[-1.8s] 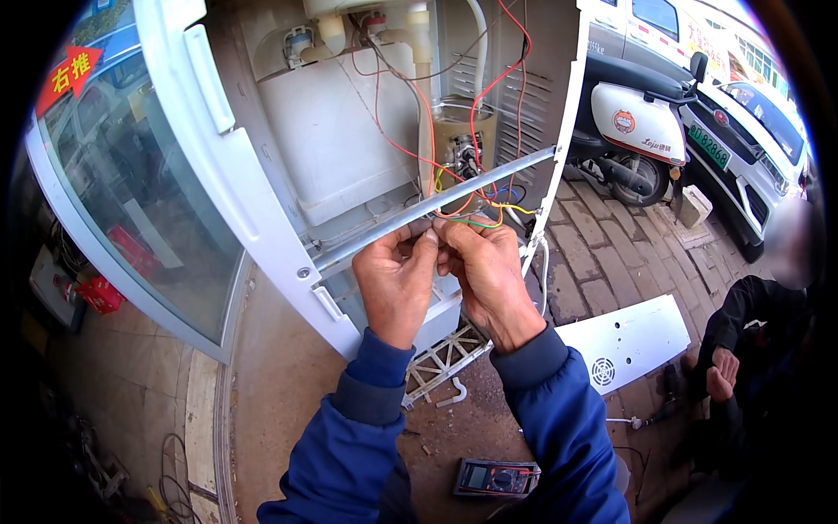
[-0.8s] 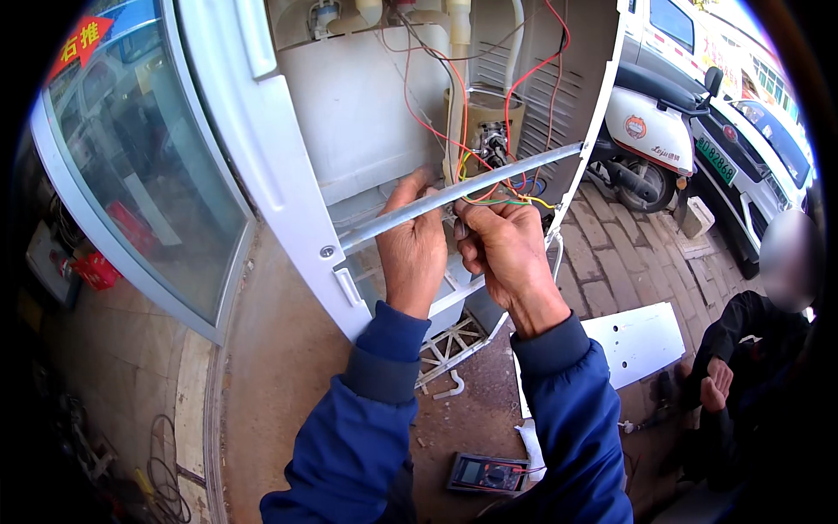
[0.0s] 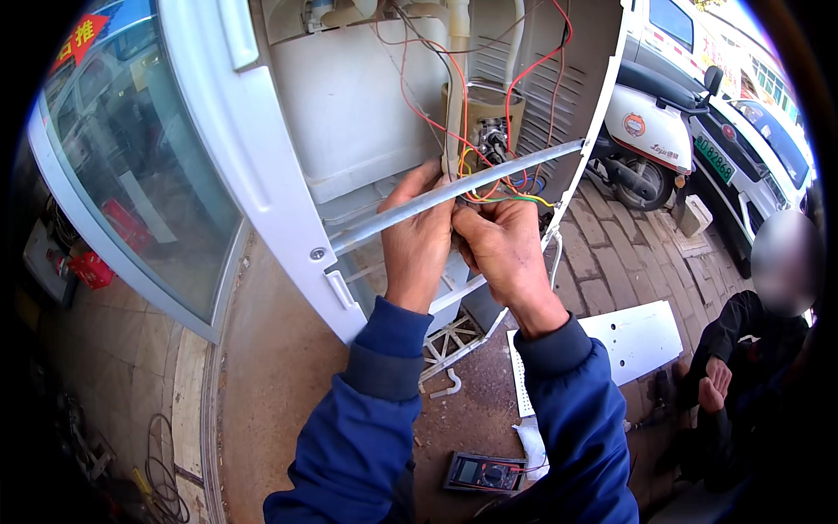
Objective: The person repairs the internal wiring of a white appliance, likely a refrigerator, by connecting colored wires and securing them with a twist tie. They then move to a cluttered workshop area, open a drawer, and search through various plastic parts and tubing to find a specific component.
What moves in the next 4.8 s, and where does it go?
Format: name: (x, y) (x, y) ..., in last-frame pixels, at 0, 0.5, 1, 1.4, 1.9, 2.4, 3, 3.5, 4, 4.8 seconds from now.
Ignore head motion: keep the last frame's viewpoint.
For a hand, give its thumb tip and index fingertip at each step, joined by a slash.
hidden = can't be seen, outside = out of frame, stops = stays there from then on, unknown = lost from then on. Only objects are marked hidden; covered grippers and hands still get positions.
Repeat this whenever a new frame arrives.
left hand: (454, 176)/(447, 160) (449, 162)/(451, 158) (447, 163)/(446, 153) (419, 180)/(430, 188) (447, 191)/(457, 199) (447, 189)/(455, 197) (443, 187)/(450, 187) (444, 188)/(453, 186) (435, 188)/(452, 187) (449, 189)/(451, 181)
right hand: (455, 209)/(451, 221) (458, 208)/(456, 219) (456, 212)/(452, 213) (454, 210)/(445, 212) (458, 217)/(462, 223) (462, 213)/(466, 222) (462, 225)/(455, 234) (463, 228)/(470, 223) (464, 209)/(462, 207) (472, 212)/(471, 196)

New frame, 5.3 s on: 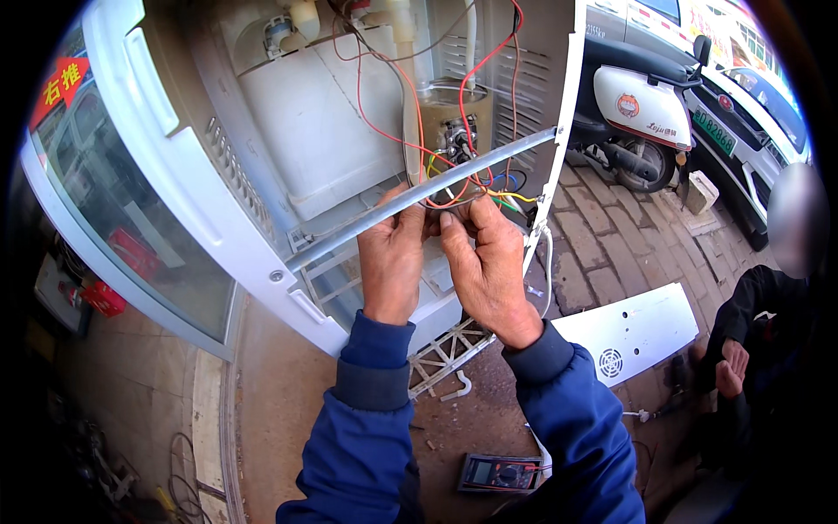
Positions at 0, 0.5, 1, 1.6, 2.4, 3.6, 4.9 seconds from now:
short yellowed silicone tube: (411, 128) (411, 128) (411, 128) (411, 128) (403, 125) (416, 102) (401, 88)
left hand: (421, 197)/(428, 186) (423, 196)/(424, 183) (426, 193)/(427, 182) (429, 196)/(435, 184) (423, 197)/(415, 187) (430, 151)/(445, 157) (406, 105)/(444, 131)
right hand: (446, 222)/(444, 205) (452, 220)/(450, 208) (451, 220)/(450, 208) (453, 210)/(454, 204) (447, 226)/(449, 212) (434, 67)/(429, 86) (405, 43)/(403, 65)

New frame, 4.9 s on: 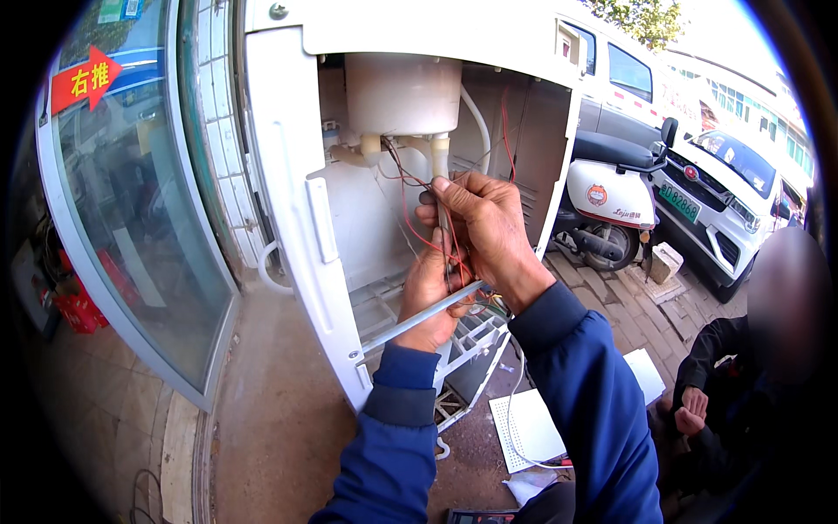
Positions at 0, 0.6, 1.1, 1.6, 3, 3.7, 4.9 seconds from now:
short yellowed silicone tube: (445, 229) (426, 217) (437, 233) (407, 264) outside outside hidden
left hand: (432, 228)/(457, 249) (428, 233)/(424, 245) (423, 246)/(455, 278) (409, 281)/(426, 313) outside outside unknown
right hand: (440, 181)/(434, 196) (429, 177)/(426, 195) (430, 168)/(425, 189) (424, 162)/(450, 176) (407, 151)/(406, 164) (417, 199)/(418, 189) (105, 358)/(105, 355)

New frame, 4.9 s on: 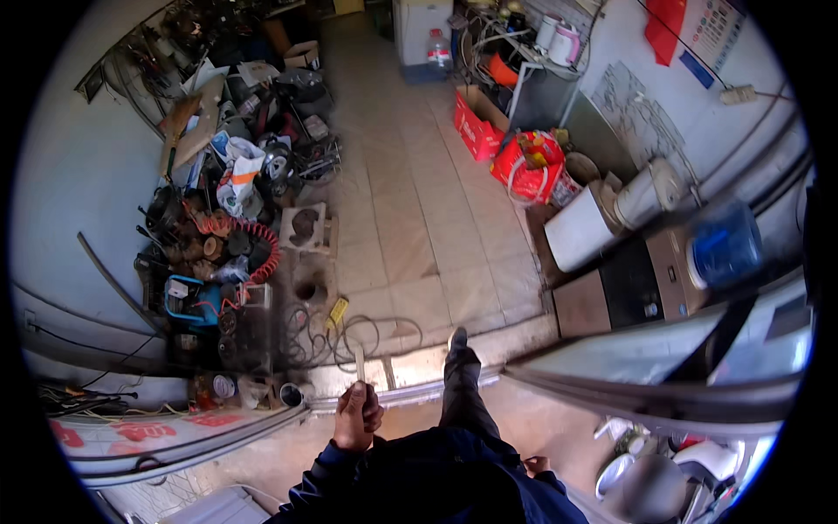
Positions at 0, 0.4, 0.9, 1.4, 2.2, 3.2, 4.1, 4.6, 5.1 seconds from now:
short yellowed silicone tube: (360, 371) (377, 150) (402, 15) outside outside outside outside outside hidden
left hand: (367, 370)/(373, 392) (372, 150)/(385, 167) (403, 14)/(405, 18) outside outside outside outside stops
right hand: (529, 453)/(530, 456) (497, 144)/(499, 148) (506, 125)/(508, 132) (429, 8)/(430, 11) outside outside outside outside outside

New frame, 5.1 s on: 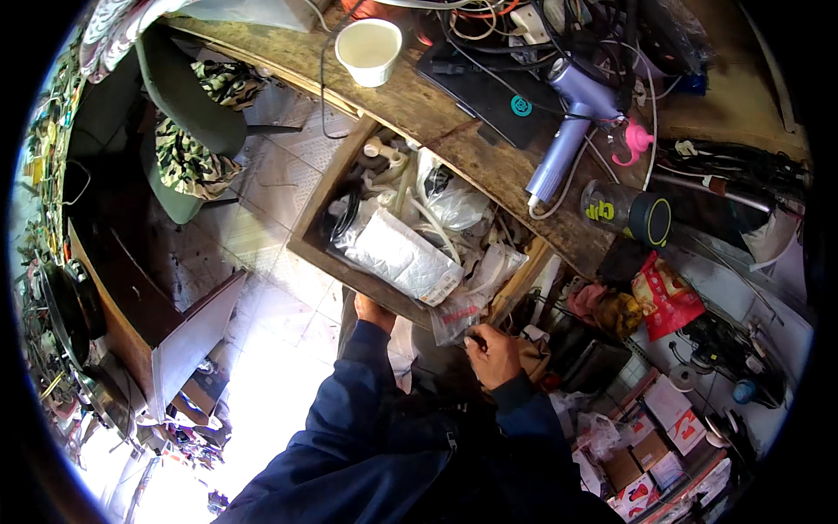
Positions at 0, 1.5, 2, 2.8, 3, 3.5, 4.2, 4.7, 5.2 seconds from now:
short yellowed silicone tube: hidden (313, 316) (330, 268) (363, 218) (357, 215) (357, 238) (321, 296) hidden hidden
wooden drawer of spare parts: (416, 236) (381, 229) (381, 229) (381, 229) (381, 229) (381, 229) (411, 233) (414, 225) (416, 227)
clear white silicone tube: hidden (390, 154) (379, 176) (363, 212) (368, 230) (442, 244) hidden hidden hidden
white plastic bag with lettering: (453, 196) (433, 177) (413, 185) stops
left hand: (374, 279)/(381, 269) (325, 303)/(336, 316) (345, 267)/(358, 271) (349, 210)/(370, 193) (347, 208)/(361, 195) (364, 247)/(370, 241) (325, 270)/(319, 274) (323, 264)/(324, 265) (327, 274)/(325, 266)
right hand: (467, 339)/(472, 333) (407, 219)/(398, 198) (409, 166)/(411, 157) (379, 219)/(391, 229) (393, 215)/(387, 230) (462, 266)/(456, 255) (419, 235)/(432, 206) (459, 280)/(492, 259) (476, 320)/(483, 318)

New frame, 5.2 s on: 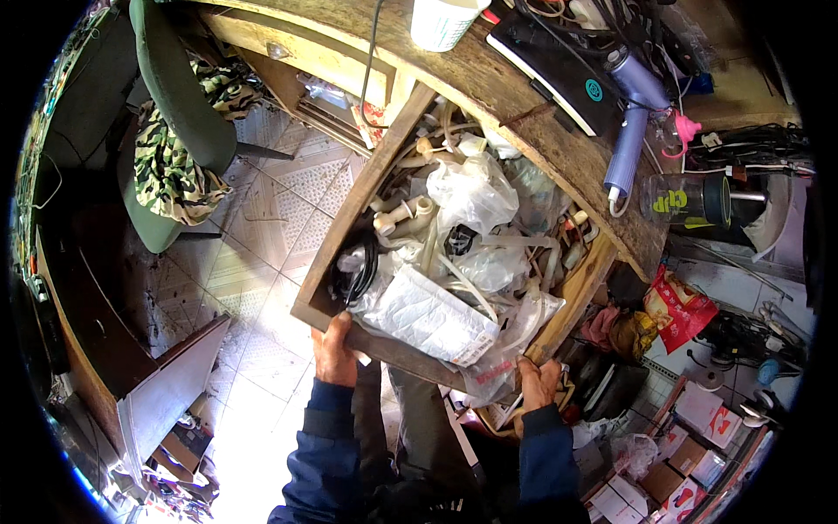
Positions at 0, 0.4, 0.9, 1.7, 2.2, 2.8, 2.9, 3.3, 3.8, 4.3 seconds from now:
short yellowed silicone tube: hidden hidden (356, 425) (523, 375) (538, 333) (533, 333) (534, 333) (533, 334) (531, 335) (542, 337)
wooden drawer of spare parts: (452, 255) (452, 263) (458, 276) stops
white plastic bag with lettering: (471, 194) (471, 194) (471, 194) (453, 234) (455, 229) (476, 230) (479, 243) (473, 230) stops
white padded packet: (432, 318) (432, 318) (432, 318) (460, 349) (472, 359) stops
left hand: (341, 317)/(337, 307) (330, 331)/(332, 317) (335, 388)/(352, 389) (467, 298)/(489, 278) (501, 279)/(519, 259) (527, 287)/(545, 267) (542, 301)/(561, 286) (500, 296)/(504, 278) (529, 277)/(541, 263) (504, 292)/(507, 283)
right hand: (519, 361)/(524, 358) (503, 371)/(507, 374) (471, 412)/(479, 399) (516, 387)/(515, 383) (533, 347)/(530, 341) (525, 352)/(528, 338) (526, 351)/(530, 338) (528, 350)/(532, 337) (524, 352)/(523, 343) (532, 350)/(527, 349)

